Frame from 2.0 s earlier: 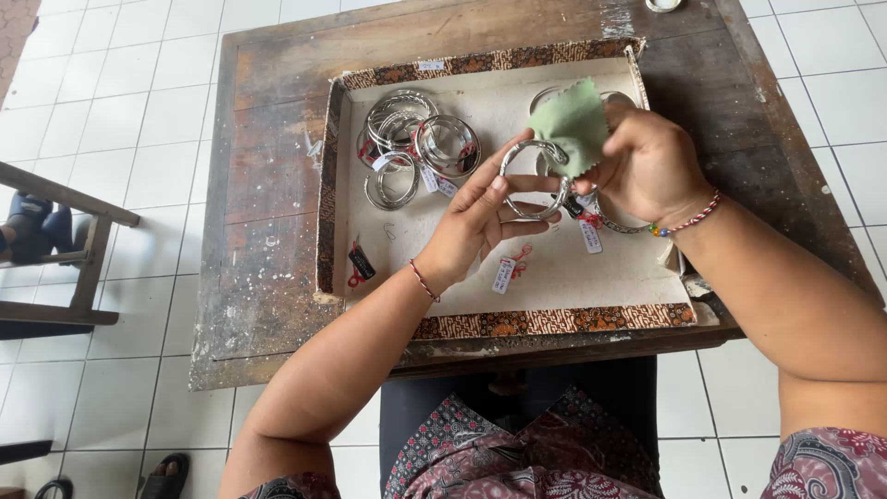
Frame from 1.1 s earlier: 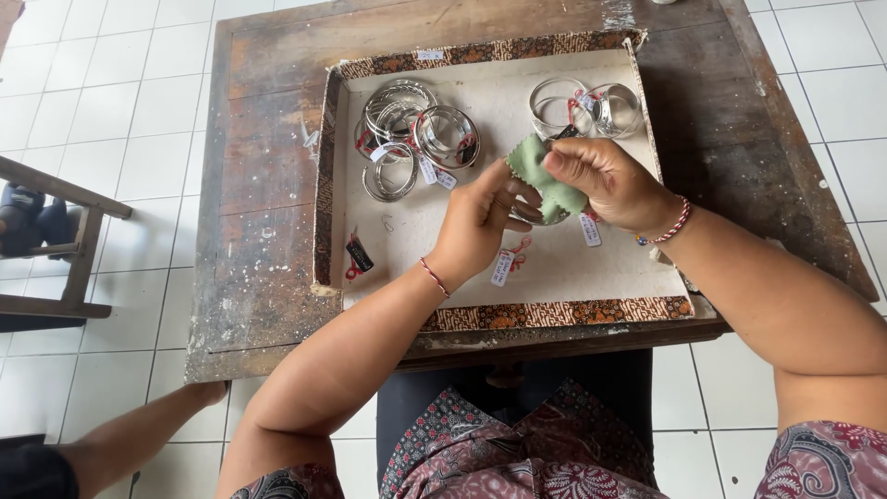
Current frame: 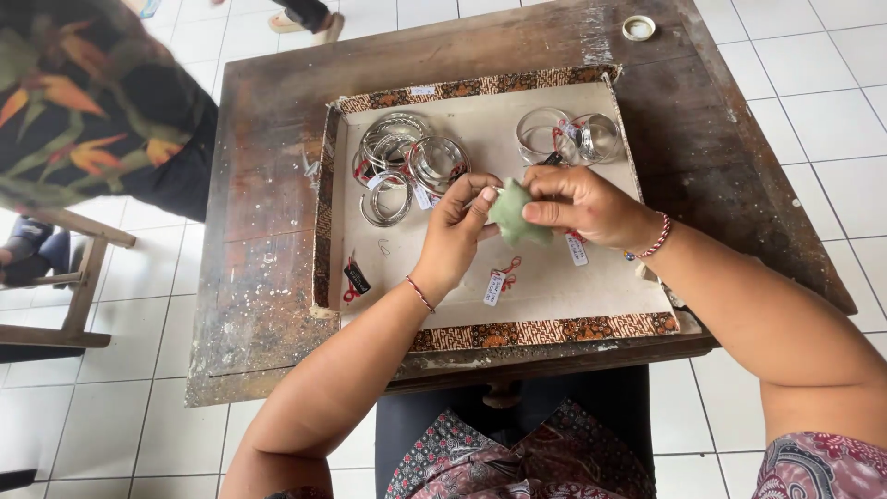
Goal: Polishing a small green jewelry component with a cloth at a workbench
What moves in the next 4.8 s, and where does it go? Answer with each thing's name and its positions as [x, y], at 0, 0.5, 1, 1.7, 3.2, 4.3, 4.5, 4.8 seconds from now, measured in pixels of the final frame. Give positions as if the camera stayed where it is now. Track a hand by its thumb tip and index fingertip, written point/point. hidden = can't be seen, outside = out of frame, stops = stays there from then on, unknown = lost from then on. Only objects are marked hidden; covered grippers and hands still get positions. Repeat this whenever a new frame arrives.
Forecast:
green polishing cloth: [517, 212] [519, 211] [516, 218] [517, 190] [526, 198] [519, 212] stops
left hand: [489, 190]/[501, 187] [489, 186]/[502, 186] [503, 200]/[510, 199] [481, 186]/[504, 206] [497, 194]/[509, 224] [495, 193]/[502, 210] stops
right hand: [523, 207]/[528, 225] [514, 209]/[530, 220] [509, 207]/[526, 225] [528, 173]/[518, 179] [526, 175]/[533, 204] [520, 204]/[515, 215] [521, 211]/[523, 222] [518, 207]/[522, 223]

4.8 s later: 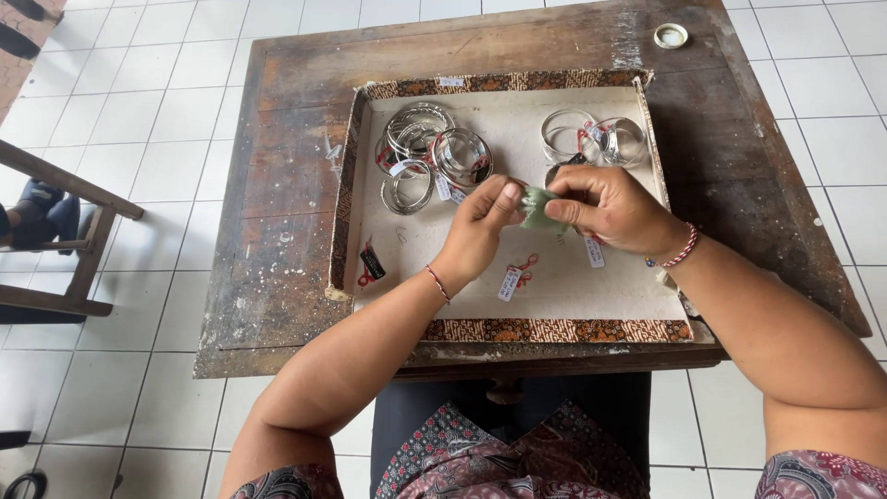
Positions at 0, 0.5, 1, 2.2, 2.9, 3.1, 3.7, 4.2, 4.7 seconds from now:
green polishing cloth: [541, 209] [544, 216] [542, 218] [539, 219] [552, 221] [543, 228] [548, 212] [538, 220] [545, 214]
left hand: [515, 186]/[522, 209] [517, 187]/[519, 213] [522, 191]/[517, 218] [522, 194]/[518, 217] [525, 188]/[533, 214] [536, 196]/[541, 214] [517, 188]/[524, 212] [530, 195]/[531, 216] [519, 184]/[527, 205]

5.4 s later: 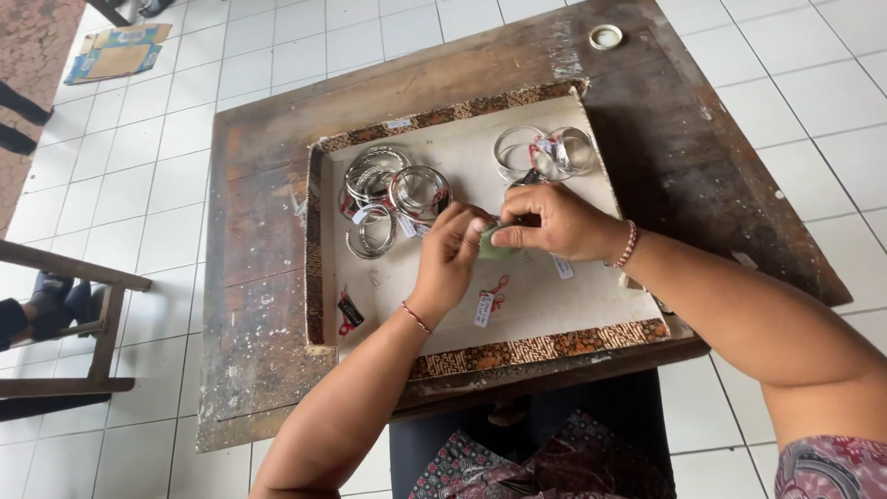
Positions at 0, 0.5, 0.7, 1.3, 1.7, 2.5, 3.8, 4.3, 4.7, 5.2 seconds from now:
green polishing cloth: [495, 243] [498, 240] [496, 245] [495, 247] [495, 244] [493, 210] [518, 231] stops
left hand: [478, 220]/[486, 235] [466, 217]/[477, 238] [482, 221]/[490, 237] [476, 224]/[485, 240] [475, 225]/[484, 243] [489, 234]/[487, 213] [477, 228]/[480, 255] [478, 226]/[478, 252] [469, 221]/[474, 249] [471, 223]/[473, 249]
right hand: [493, 237]/[511, 241] [492, 237]/[502, 244] [490, 241]/[511, 242] [487, 247]/[508, 243] [490, 245]/[503, 240] [495, 204]/[487, 199] [492, 216]/[512, 220] [492, 215]/[514, 220] [492, 213]/[497, 209] [495, 216]/[492, 205]

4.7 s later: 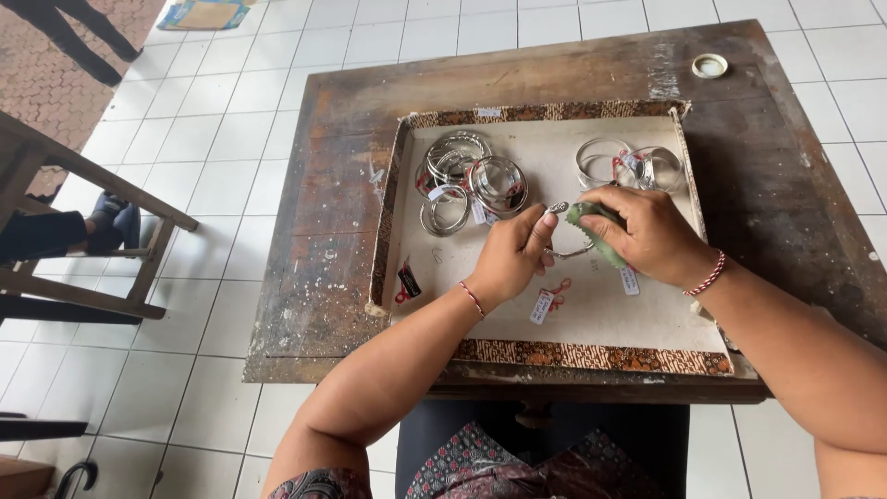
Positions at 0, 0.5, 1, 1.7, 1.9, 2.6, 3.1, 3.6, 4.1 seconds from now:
left hand: [552, 216]/[548, 245] [553, 218]/[548, 245] [561, 224]/[558, 249] [568, 230]/[550, 249] [557, 219]/[547, 243] [568, 229]/[563, 257] [563, 224]/[563, 248] [558, 223]/[554, 247] [566, 225]/[563, 258]
right hand: [578, 212]/[581, 210] [579, 216]/[577, 205] [583, 220]/[580, 207] [587, 221]/[612, 234] [587, 227]/[588, 214] [580, 216]/[603, 227] [600, 197]/[608, 233] [587, 205]/[592, 226] [578, 222]/[594, 220]

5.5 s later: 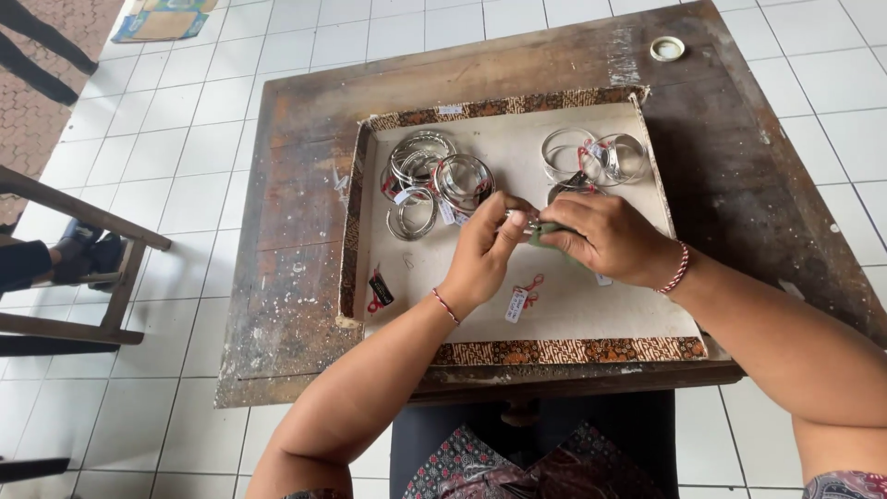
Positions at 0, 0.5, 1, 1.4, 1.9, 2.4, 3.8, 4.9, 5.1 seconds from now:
green polishing cloth: [547, 234] [552, 237] [554, 240] [555, 238] [543, 217] [554, 225] [540, 220] [542, 232] [545, 234]
left hand: [517, 212]/[529, 212] [523, 211]/[524, 216] [523, 216]/[522, 224] [517, 210]/[521, 222] [518, 204]/[525, 224] [496, 199]/[508, 216] [513, 204]/[520, 222] [518, 209]/[529, 228] [523, 213]/[534, 228]
right hand: [540, 235]/[540, 224] [540, 233]/[530, 229] [544, 235]/[539, 238] [541, 219]/[544, 243] [542, 220]/[536, 201] [542, 216]/[538, 226] [564, 202]/[544, 211] [542, 217]/[553, 245] [542, 215]/[557, 243]

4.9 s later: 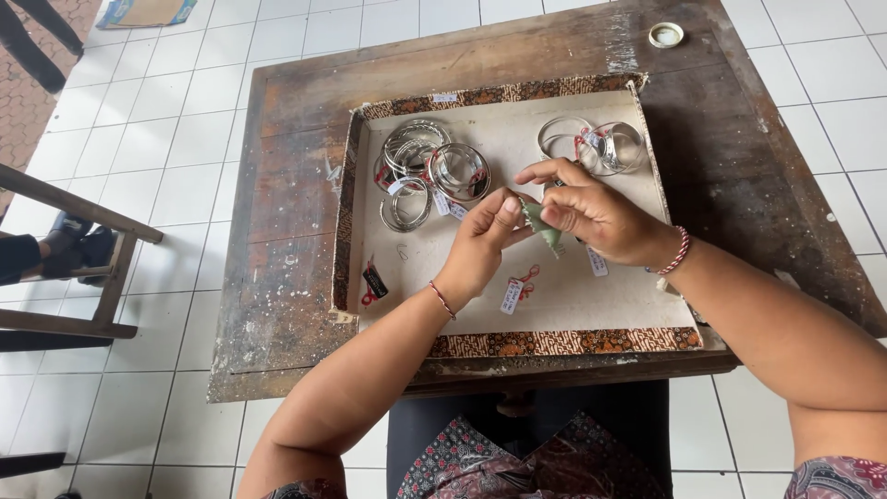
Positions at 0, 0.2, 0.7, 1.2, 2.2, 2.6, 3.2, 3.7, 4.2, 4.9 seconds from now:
left hand: [517, 199]/[528, 219] [522, 203]/[533, 219] [522, 205]/[533, 220] [504, 199]/[520, 209] [521, 211]/[530, 226] [507, 196]/[525, 210] [522, 207]/[530, 221] [523, 207]/[536, 217] [523, 206]/[536, 212] [499, 193]/[527, 200]

